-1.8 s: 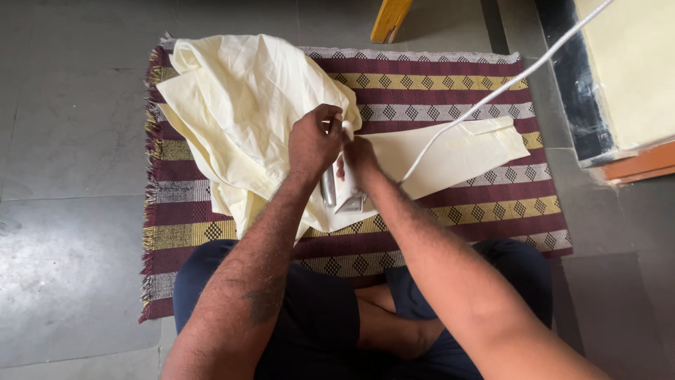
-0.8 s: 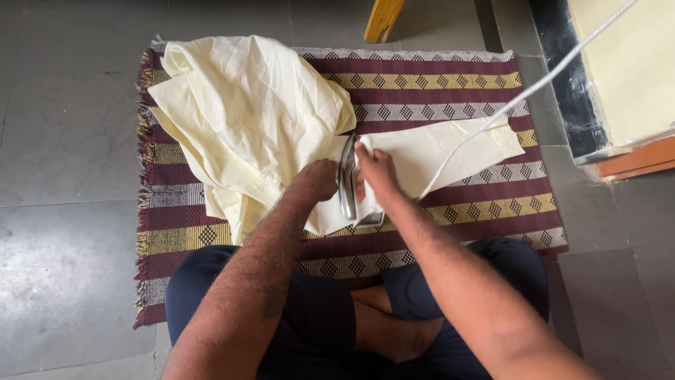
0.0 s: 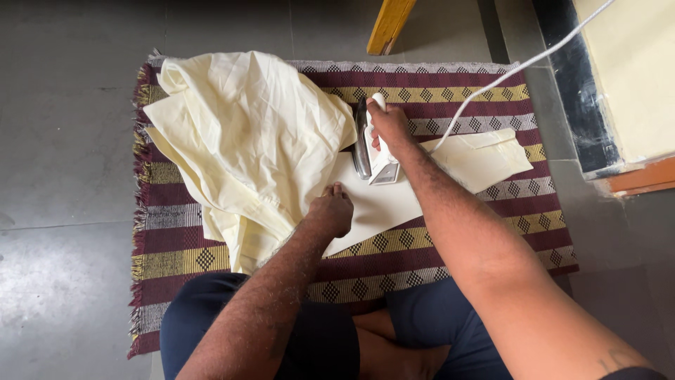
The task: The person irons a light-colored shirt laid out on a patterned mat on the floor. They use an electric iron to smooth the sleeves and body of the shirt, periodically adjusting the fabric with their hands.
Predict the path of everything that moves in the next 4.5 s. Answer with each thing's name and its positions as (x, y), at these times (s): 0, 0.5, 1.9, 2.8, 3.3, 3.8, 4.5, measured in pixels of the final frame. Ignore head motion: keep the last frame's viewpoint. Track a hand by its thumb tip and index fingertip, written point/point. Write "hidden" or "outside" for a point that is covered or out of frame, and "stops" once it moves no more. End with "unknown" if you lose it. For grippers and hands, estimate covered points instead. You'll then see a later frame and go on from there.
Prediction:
white electric iron: (374, 142) (380, 165) (413, 146) (439, 208) (443, 179) (449, 139) (476, 187)
left hand: (338, 212)/(338, 185) (338, 212)/(341, 185) (367, 232)/(361, 180) (368, 233)/(363, 179) (394, 217)/(387, 170) (394, 217)/(387, 169) (397, 212)/(387, 165)
right hand: (370, 101)/(373, 120) (374, 123)/(375, 140) (413, 107)/(416, 126) (435, 177)/(435, 191) (448, 141)/(445, 161) (456, 100)/(452, 118) (479, 152)/(475, 165)

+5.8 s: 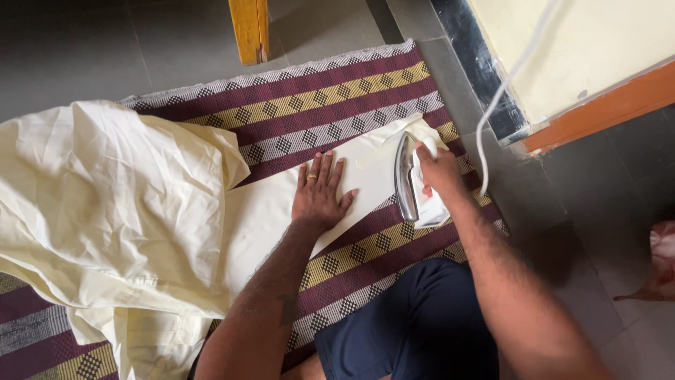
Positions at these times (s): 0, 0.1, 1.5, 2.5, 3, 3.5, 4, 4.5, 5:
white electric iron: (419, 182) (420, 189) (402, 156) (409, 152) (402, 155) (366, 173) (322, 198) (349, 182) (405, 162)
left hand: (355, 189)/(341, 157) (356, 189)/(341, 156) (353, 188)/(332, 156) (345, 194)/(319, 161) (276, 211)/(238, 182) (275, 211)/(237, 182) (275, 210)/(238, 183) (285, 220)/(256, 182) (289, 221)/(258, 183)
right hand: (418, 146)/(417, 161) (423, 155)/(421, 173) (399, 124)/(401, 129) (403, 116)/(407, 132) (394, 117)/(400, 137) (356, 135)/(360, 152) (302, 161)/(312, 180) (334, 150)/(340, 160) (404, 127)/(409, 137)

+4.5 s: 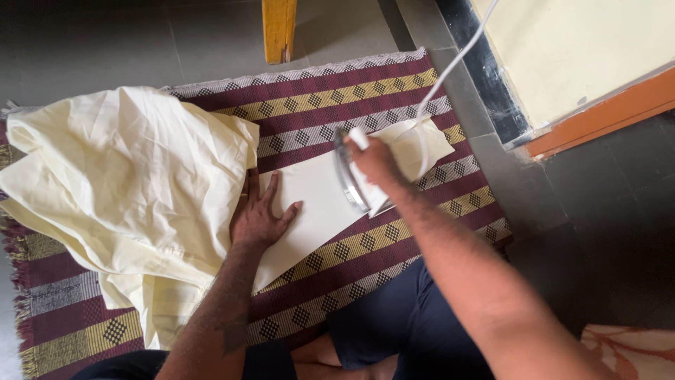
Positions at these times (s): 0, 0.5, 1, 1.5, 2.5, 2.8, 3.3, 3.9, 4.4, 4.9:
white electric iron: (361, 172) (414, 157) (407, 146) (404, 188) (436, 137) (441, 133) (446, 170) (436, 142) (428, 121) (453, 155)
left hand: (301, 205)/(275, 169) (305, 205)/(277, 169) (350, 209)/(322, 171) stops
right hand: (349, 141)/(353, 152) (414, 123)/(417, 133) (404, 111)/(408, 126) (413, 152)/(408, 167) (457, 92)/(447, 117) (457, 87)/(450, 109) (441, 138)/(444, 156) (430, 113)/(440, 128) (426, 91)/(445, 90) (452, 133)/(467, 126)

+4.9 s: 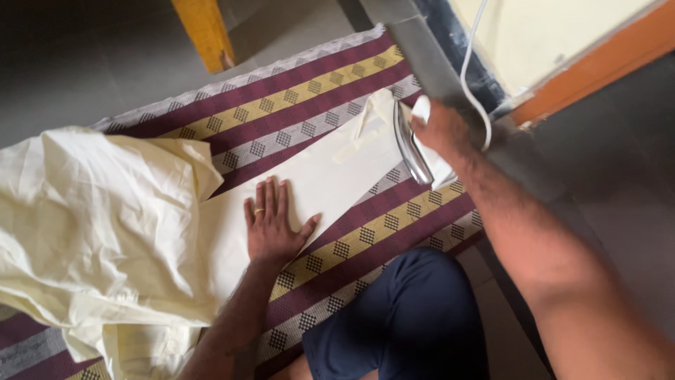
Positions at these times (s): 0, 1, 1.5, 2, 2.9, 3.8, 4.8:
white electric iron: (419, 145) (433, 155) (432, 149) (430, 138) (413, 117) (484, 179) (494, 203)
pale yellow shirt: (114, 241) (114, 241) (114, 241) (114, 241) (114, 241) (114, 241) (180, 216)
left hand: (318, 218)/(282, 181) (391, 132)/(384, 114) (405, 141)/(388, 112) (394, 139)/(387, 116) (278, 207)/(240, 184) (320, 260)/(293, 229) (115, 280)/(126, 268)
right hand: (413, 122)/(429, 112) (428, 132)/(441, 128) (427, 128)/(441, 129) (425, 120)/(440, 114) (405, 91)/(419, 81) (488, 185)/(492, 174) (255, 317)/(248, 275)

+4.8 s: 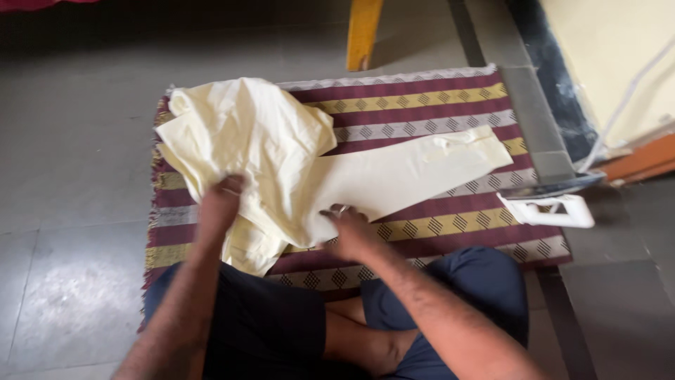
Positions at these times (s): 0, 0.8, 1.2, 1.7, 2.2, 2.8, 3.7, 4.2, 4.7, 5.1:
pale yellow shirt: (269, 169) (262, 151) (276, 145) (260, 145) (252, 140) (321, 156) (247, 118) (302, 147) (293, 153) (288, 148)
left hand: (237, 177)/(242, 176) (231, 165)/(234, 168) (214, 90)/(229, 82) (161, 148)/(177, 112) (135, 85)/(151, 50) (243, 62)/(273, 62) (33, 69)/(40, 64) (198, 154)/(179, 142) (249, 163)/(230, 153) (253, 170)/(233, 159)
right hand: (317, 242)/(321, 209) (371, 172)/(370, 172) (352, 233)/(359, 191) (375, 198)/(373, 185) (372, 195)/(372, 190) (282, 245)/(278, 247) (417, 38)/(419, 30) (425, 167)/(424, 168) (361, 170)/(362, 167) (303, 146)/(311, 148)

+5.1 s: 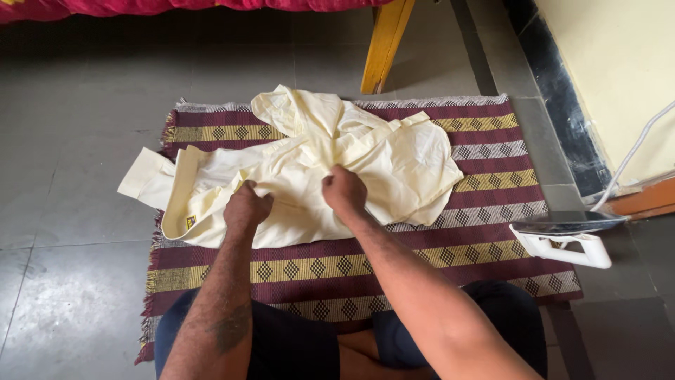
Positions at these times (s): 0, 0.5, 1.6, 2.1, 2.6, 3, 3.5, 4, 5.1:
pale yellow shirt: (308, 174) (302, 184) (313, 173) (249, 157) (293, 155) (310, 158) (232, 140) (262, 138) (289, 184)
left hand: (273, 197)/(252, 184) (273, 200)/(271, 199) (218, 161)/(214, 157) (180, 145)/(167, 131) (216, 155)/(212, 157) (218, 142)/(217, 144) (189, 142)/(179, 129) (221, 164)/(219, 155) (399, 238)/(386, 210)
right hand: (326, 176)/(333, 177) (334, 195)/(363, 171) (416, 207)/(425, 177) (295, 140)/(287, 135) (427, 138)/(428, 128) (438, 165)/(445, 157) (279, 178)/(276, 164) (499, 90)/(492, 78) (567, 264)/(570, 262)

